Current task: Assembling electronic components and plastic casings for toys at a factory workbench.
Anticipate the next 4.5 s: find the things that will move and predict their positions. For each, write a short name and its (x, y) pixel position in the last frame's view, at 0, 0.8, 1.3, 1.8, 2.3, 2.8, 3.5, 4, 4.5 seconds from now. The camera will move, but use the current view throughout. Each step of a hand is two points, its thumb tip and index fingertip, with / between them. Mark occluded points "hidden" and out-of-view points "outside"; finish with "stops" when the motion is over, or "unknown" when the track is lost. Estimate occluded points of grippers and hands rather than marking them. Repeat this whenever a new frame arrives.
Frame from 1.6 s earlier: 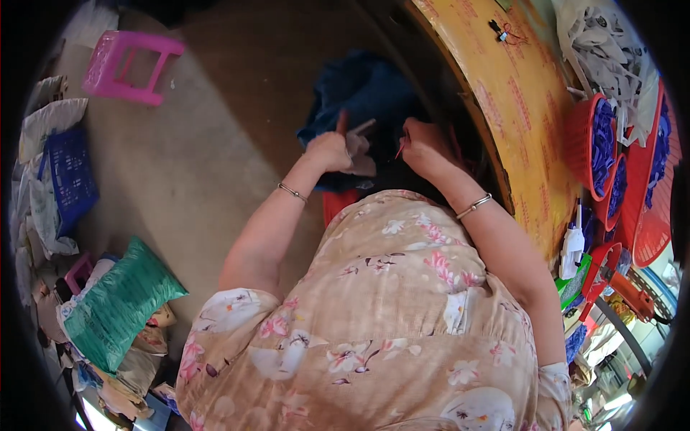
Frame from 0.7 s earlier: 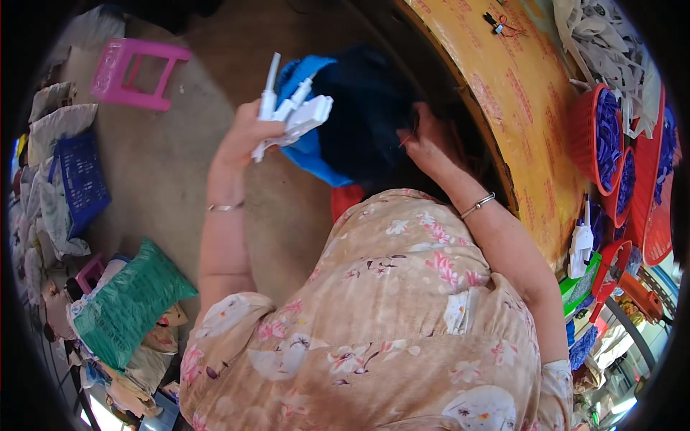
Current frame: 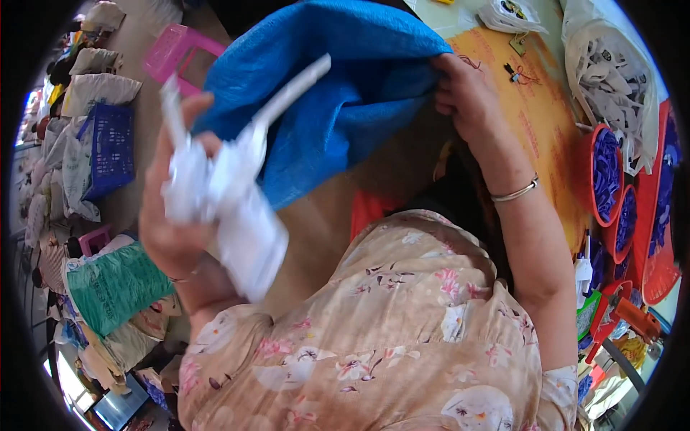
blue woven sack: (318, 97) (396, 146) (402, 146) (352, 135) (346, 155) (371, 155) (342, 150) (372, 129) (344, 156)
bunch of white toy walkie-talkies: (226, 199) (368, 166) hidden hidden hidden hidden hidden hidden hidden
thin red wire: (468, 61) (494, 166) (538, 191) (449, 192) (455, 183) hidden hidden hidden (451, 179)
left hand: (211, 196)/(212, 118) (358, 175)/(364, 142) (291, 126)/(289, 115) (296, 57)/(273, 46) (376, 217)/(375, 223) (389, 104)/(420, 78) (254, 76)/(249, 74) (358, 97)/(351, 89) (344, 221)/(346, 214)
right hand: (431, 52)/(449, 71) (448, 148)/(471, 171) (506, 159)/(517, 190) (449, 176)/(459, 185) (445, 172)/(454, 181) (440, 176)/(453, 184) (440, 158)/(442, 170) (444, 160)/(451, 171) (440, 170)/(446, 180)

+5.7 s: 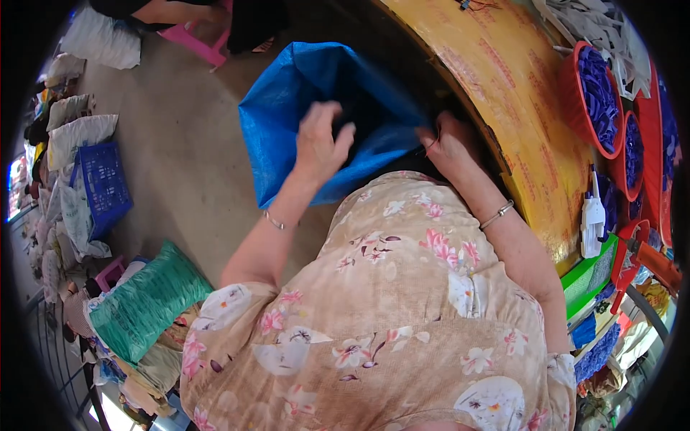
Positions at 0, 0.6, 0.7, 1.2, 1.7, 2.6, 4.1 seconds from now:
blue woven sack: (318, 113) (385, 115) stops
thin red wire: (433, 142) (524, 239) (525, 245) (534, 264) (557, 277) hidden hidden
white toy walkie-talkie with purple tip: (592, 223) (592, 223) (592, 223) (574, 231) (566, 271) hidden hidden
left hand: (345, 115)/(335, 96) (505, 178)/(515, 168) (533, 194)/(552, 183) (550, 215)/(585, 223) (545, 252)/(575, 264) (527, 216)/(553, 203) outside
right hand: (421, 131)/(435, 130) (529, 238)/(525, 228) (530, 246)/(528, 237) (533, 267)/(540, 257) (552, 273)/(560, 259) (583, 329)/(585, 331) (512, 167)/(523, 148)

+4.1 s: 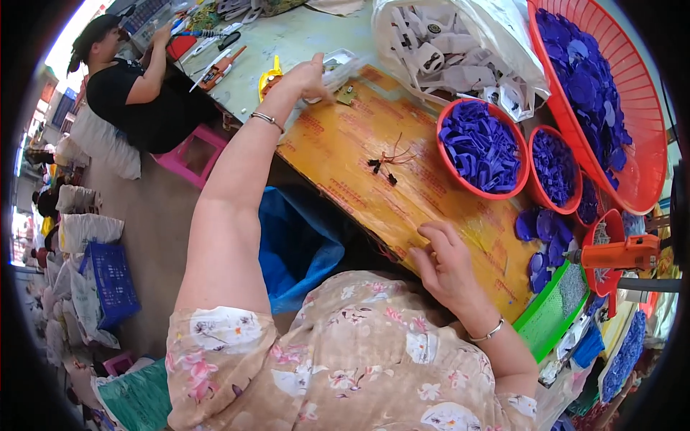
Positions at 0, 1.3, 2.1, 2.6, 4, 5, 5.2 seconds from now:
white casing half with speaker and circuit board: (334, 71) (497, 264) (491, 311) (481, 290) (431, 224) (441, 210) (441, 210)
white casing half with speaker and circuit board: hidden (501, 257) (490, 266) (490, 266) (490, 266) (479, 263) (478, 255)
left hand: (332, 94)/(320, 55) (470, 279)/(492, 243) (458, 308)/(477, 274) (442, 304)/(468, 264) (410, 240)/(424, 203) (453, 280)/(480, 246) (454, 269)/(474, 236)
right hand: (418, 249)/(422, 231) (515, 289)/(525, 270) (503, 306)/(518, 292) (490, 299)/(507, 280) (498, 293)/(507, 283) (500, 299)/(516, 284) (483, 302)/(490, 296)

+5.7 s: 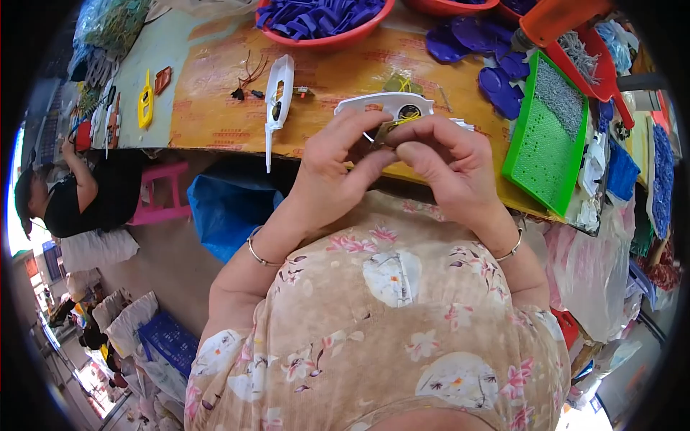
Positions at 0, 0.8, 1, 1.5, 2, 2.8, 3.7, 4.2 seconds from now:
white casing half with speaker and circuit board: (385, 108) (385, 108) (385, 108) (385, 108) (388, 98) (382, 88) (346, 138) (216, 102)
left hand: (385, 154)/(390, 121) (353, 126)/(364, 116) (356, 138)/(364, 124) (338, 143)/(350, 134) (326, 131)/(332, 118) (311, 49)/(306, 38) (309, 126)/(329, 120) (192, 119)/(201, 110)
right hand: (402, 153)/(402, 144) (401, 135)/(390, 121) (404, 141)/(392, 124) (461, 120)/(464, 103) (441, 135)/(442, 119) (443, 79)/(440, 116) (391, 103)/(397, 114) (467, 95)/(468, 81)

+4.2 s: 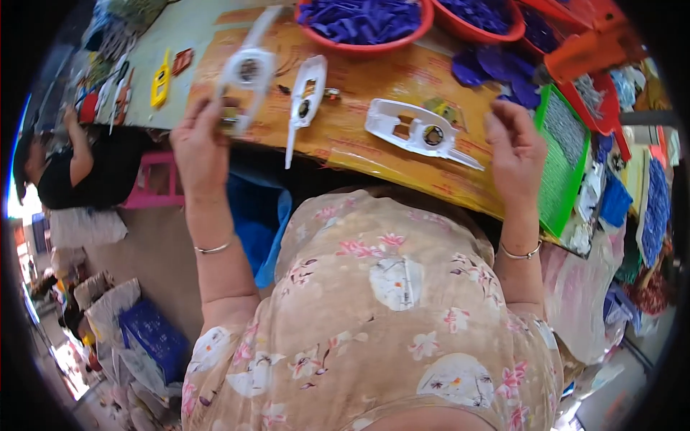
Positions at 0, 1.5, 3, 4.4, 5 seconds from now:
white casing half with speaker and circuit board: (412, 126) (361, 69) (448, 140) (204, 73) (204, 73)
white casing half with speaker and circuit board: (410, 134) (399, 136) (450, 152) (202, 85) (202, 85)
bunch of red wires with black components: (282, 78) (282, 78) (282, 78) (287, 72) (357, 109)
left hand: (217, 100)/(227, 92) (380, 100)/(372, 63) (433, 162)/(445, 115) (284, 73)/(276, 71) (357, 113)/(357, 103)
right hand: (488, 118)/(489, 105) (452, 166)/(454, 155) (486, 140)/(476, 132) (452, 146)/(452, 140) (449, 147)/(450, 142)

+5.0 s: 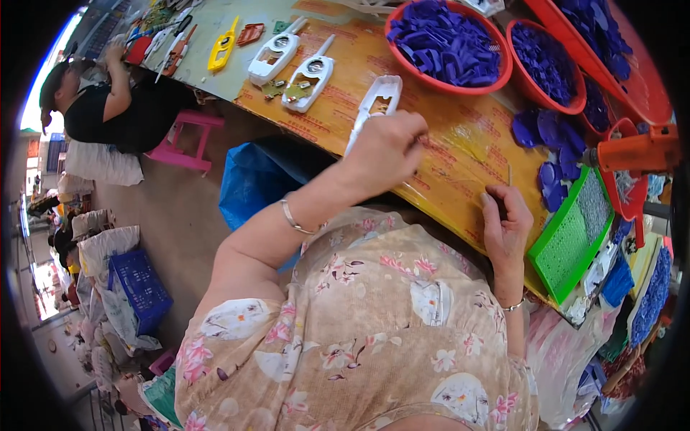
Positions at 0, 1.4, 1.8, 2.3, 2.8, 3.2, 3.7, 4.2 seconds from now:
white casing half with speaker and circuit board: (307, 83) (307, 83) (307, 83) (307, 83) (308, 60) (290, 47) (289, 53) (286, 58)
bunch of red wires with black components: (420, 140) (429, 142) (385, 117) (340, 93) (320, 75) (317, 76) (313, 77) (308, 78)
left hand: (418, 143)/(421, 133) (423, 157)/(417, 137) (388, 129)/(385, 124) (331, 85)/(327, 84) (312, 71)/(308, 71) (300, 60)/(293, 59) (310, 62)/(299, 70) (236, 31)/(234, 32)

